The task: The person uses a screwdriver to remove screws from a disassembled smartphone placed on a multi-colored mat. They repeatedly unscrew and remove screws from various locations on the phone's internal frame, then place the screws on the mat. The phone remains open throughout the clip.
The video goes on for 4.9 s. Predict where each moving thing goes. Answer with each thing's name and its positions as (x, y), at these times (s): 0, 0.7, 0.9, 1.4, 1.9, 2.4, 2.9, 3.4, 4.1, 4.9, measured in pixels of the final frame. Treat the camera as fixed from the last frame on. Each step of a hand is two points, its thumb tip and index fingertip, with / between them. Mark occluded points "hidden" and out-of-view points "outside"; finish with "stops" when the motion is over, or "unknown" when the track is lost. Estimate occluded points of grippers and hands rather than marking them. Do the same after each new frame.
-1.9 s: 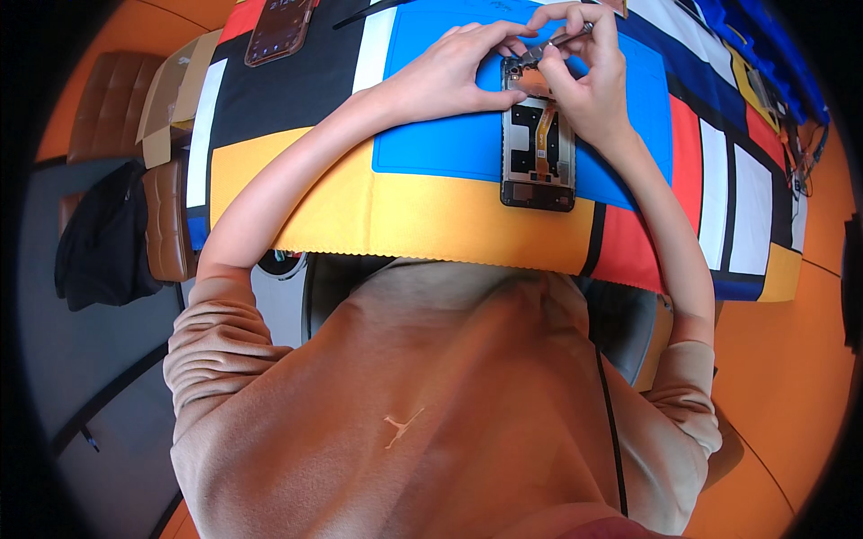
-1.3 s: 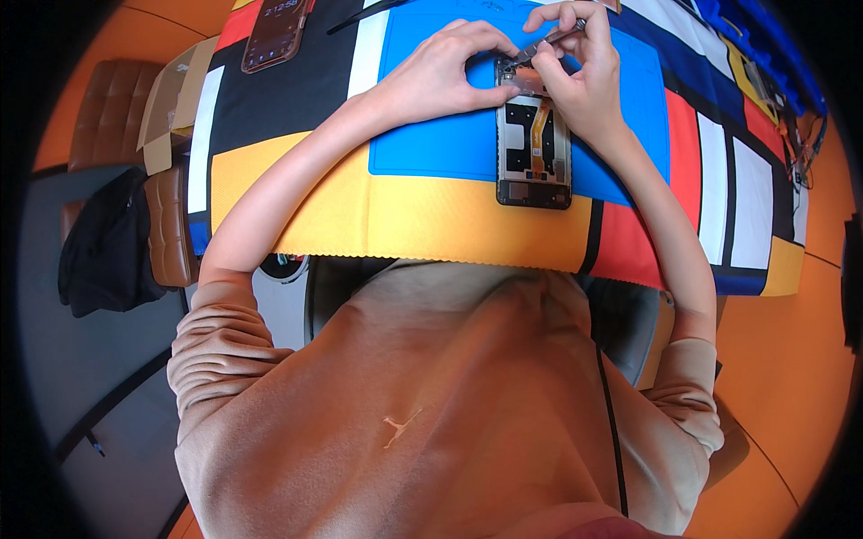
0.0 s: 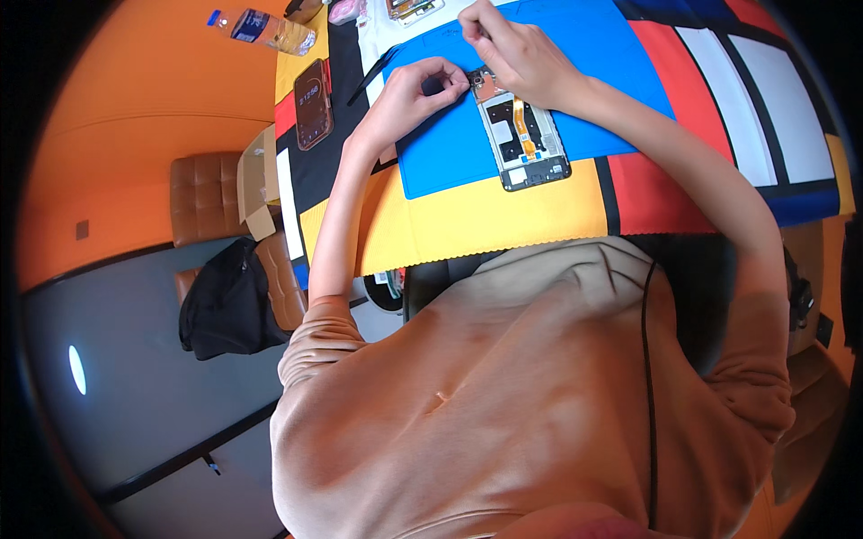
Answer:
precision screwdriver: hidden hidden hidden hidden hidden hidden hidden outside outside (553, 12)
left hand: (464, 90)/(463, 83) (454, 82)/(465, 69) (455, 82)/(461, 69) (459, 87)/(455, 79) (451, 87)/(447, 77) (498, 10)/(494, 3) (521, 1)/outside (493, 101)/(477, 58) outside (518, 97)/(507, 45)
right hand: (471, 53)/(464, 25) (467, 34)/(460, 5) (468, 30)/(461, 1) (470, 28)/outside (464, 30)/(466, 18) (469, 42)/(468, 28) (474, 27)/(472, 12) outside outside outside

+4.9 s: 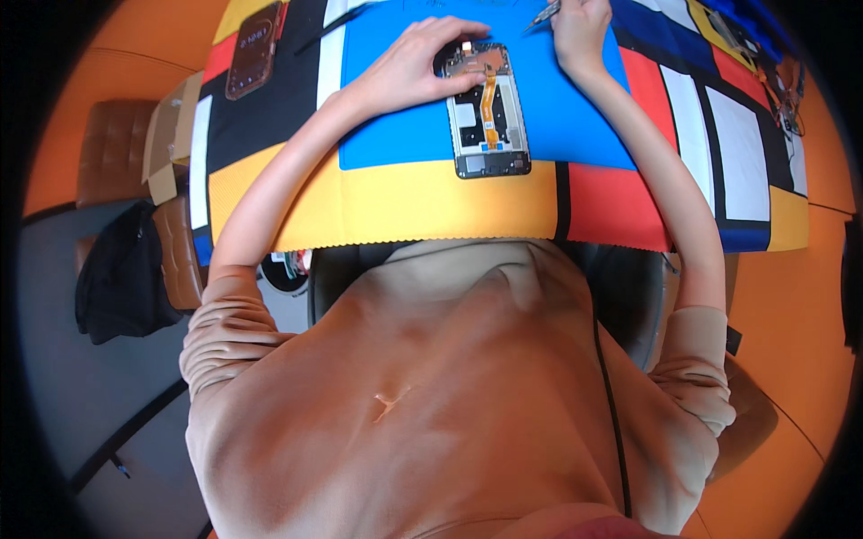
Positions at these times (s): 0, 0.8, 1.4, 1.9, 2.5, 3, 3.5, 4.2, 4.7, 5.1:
disassembled smartphone frame: (487, 109) (475, 110) (479, 116) (474, 120) (405, 34) (444, 69) (449, 69) (468, 40) (474, 21) (456, 63)
precision screwdriver: (546, 15) (539, 34) hidden hidden (537, 27) (540, 42) (542, 58) (560, 37) (566, 72) (571, 32)
left hand: (484, 83)/(490, 32) (462, 110)/(484, 40) (472, 158)/(483, 75) (475, 169)/(469, 85) (314, 11)/(450, 29) (394, 9)/(500, 72) (406, 9)/(504, 56) (424, 30)/(500, 54) (438, 72)/(471, 22) (412, 91)/(455, 32)
right hand: outside outside outside outside outside outside (496, 8)/(486, 14) outside outside outside

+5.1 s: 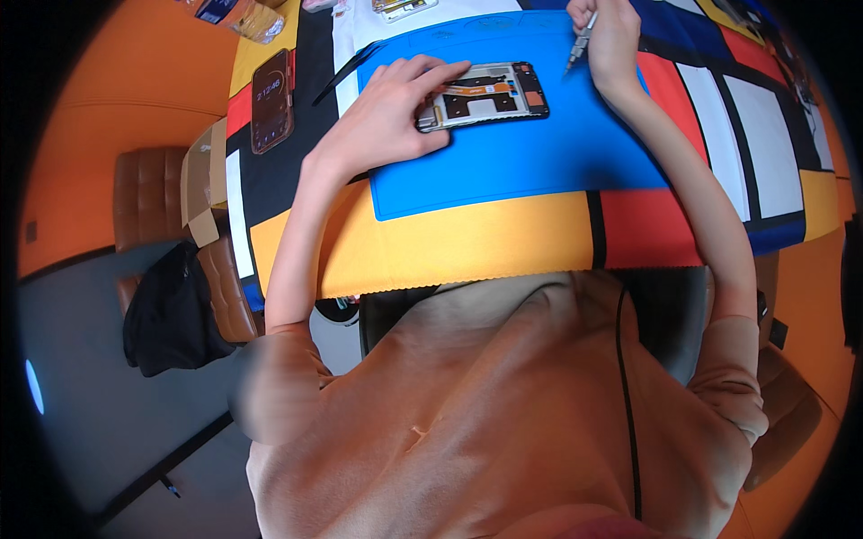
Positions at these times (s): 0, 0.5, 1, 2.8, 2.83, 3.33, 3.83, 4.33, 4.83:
disassembled smartphone frame: (473, 94) (453, 103) (456, 109) stops
precision screwdriver: (581, 43) (549, 43) (531, 39) (522, 33) (522, 34) (524, 34) (525, 35) (522, 40) (514, 40)
left hand: (435, 129)/(466, 63) (494, 129)/(489, 70) (503, 129)/(499, 73) (509, 140)/(486, 71) (509, 140)/(486, 71) (509, 139)/(486, 71) (511, 141)/(487, 72) (509, 140)/(488, 73) (507, 122)/(484, 73)
right hand: outside (538, 9)/(531, 4) (523, 19)/(518, 4) (510, 36)/(512, 14) (510, 36)/(512, 13) (511, 34)/(510, 14) (516, 41)/(509, 17) (519, 35)/(516, 12) (510, 38)/(511, 14)

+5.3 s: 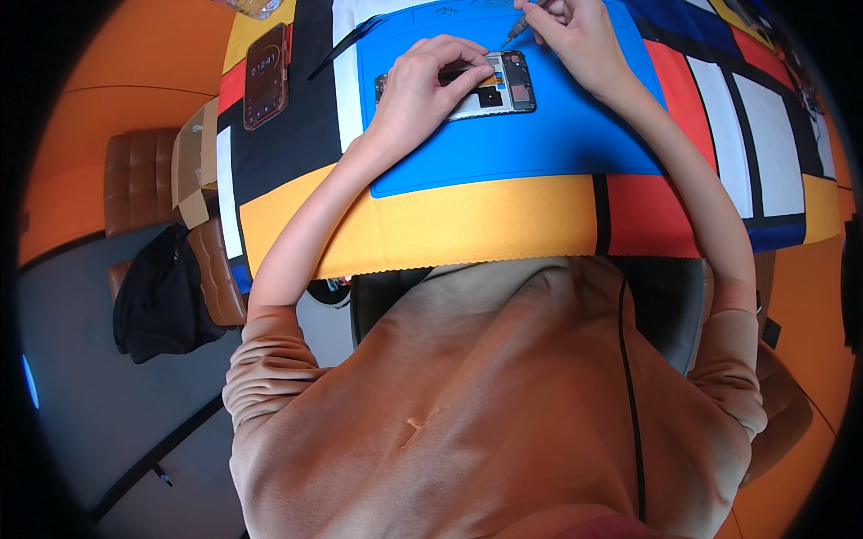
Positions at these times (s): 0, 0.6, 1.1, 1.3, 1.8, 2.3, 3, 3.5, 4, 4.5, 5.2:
right hand: (519, 8)/outside (509, 12)/outside (505, 15)/outside (503, 14)/outside (512, 19)/outside (509, 18)/outside (512, 19)/outside (512, 16)/outside (513, 18)/(526, 1) (518, 5)/outside (516, 9)/outside

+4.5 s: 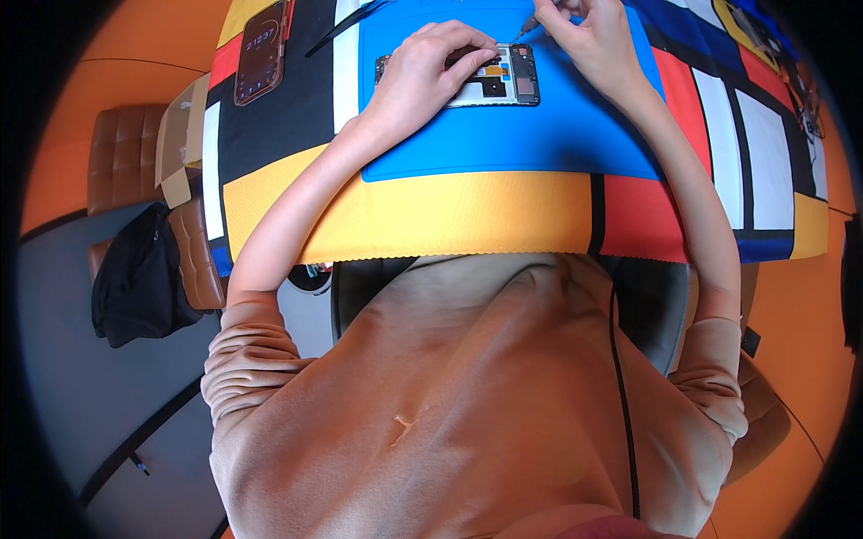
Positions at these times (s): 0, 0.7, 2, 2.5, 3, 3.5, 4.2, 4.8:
precision screwdriver: (538, 16) (537, 17) outside outside outside (543, 6) (539, 23) (533, 19)
left hand: (489, 60)/(490, 51) (487, 58)/(489, 48) (500, 20)/(501, 21) outside/(527, 2) outside (471, 49)/(479, 40) (481, 58)/(487, 47) (481, 58)/(487, 47)
right hand: outside (529, 3)/outside outside outside outside outside (527, 6)/outside (524, 23)/(525, 1)

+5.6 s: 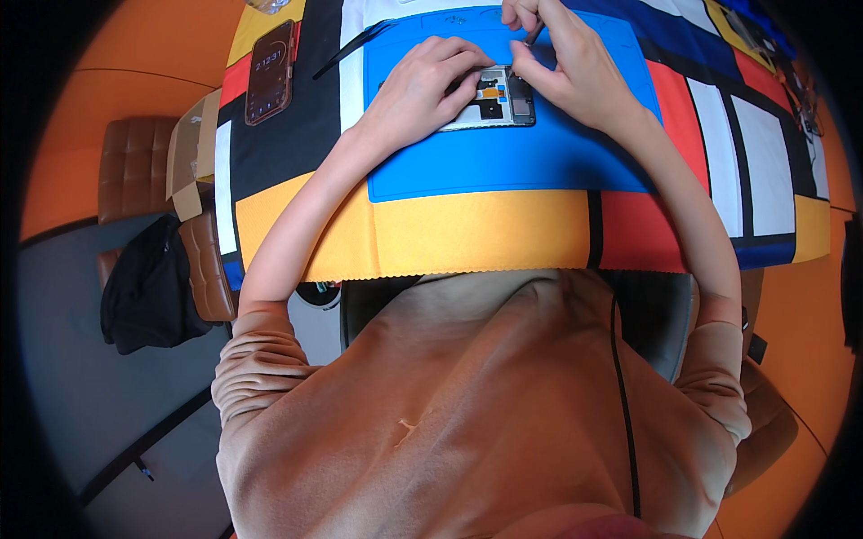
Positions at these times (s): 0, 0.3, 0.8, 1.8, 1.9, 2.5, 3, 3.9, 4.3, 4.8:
precision screwdriver: (531, 36) (529, 38) (533, 34) (525, 37) (544, 31) (562, 52) (545, 53) (568, 54) (556, 64) (553, 70)
left hand: (479, 79)/(486, 67) (478, 79)/(487, 67) (477, 78)/(486, 67) (487, 86)/(483, 75) (485, 88)/(481, 78) (463, 49)/(458, 47) (561, 15)/(559, 6) (502, 126)/(511, 72) (497, 116)/(512, 82) (493, 115)/(506, 86)
right hand: (512, 45)/(521, 25) (511, 48)/(514, 24) (522, 43)/(525, 23) (521, 22)/(534, 12) (540, 7)/(548, 2) (547, 16)/(544, 16) (520, 43)/(522, 38) (560, 22)/(560, 17) (548, 45)/(548, 38) (541, 56)/(538, 45)

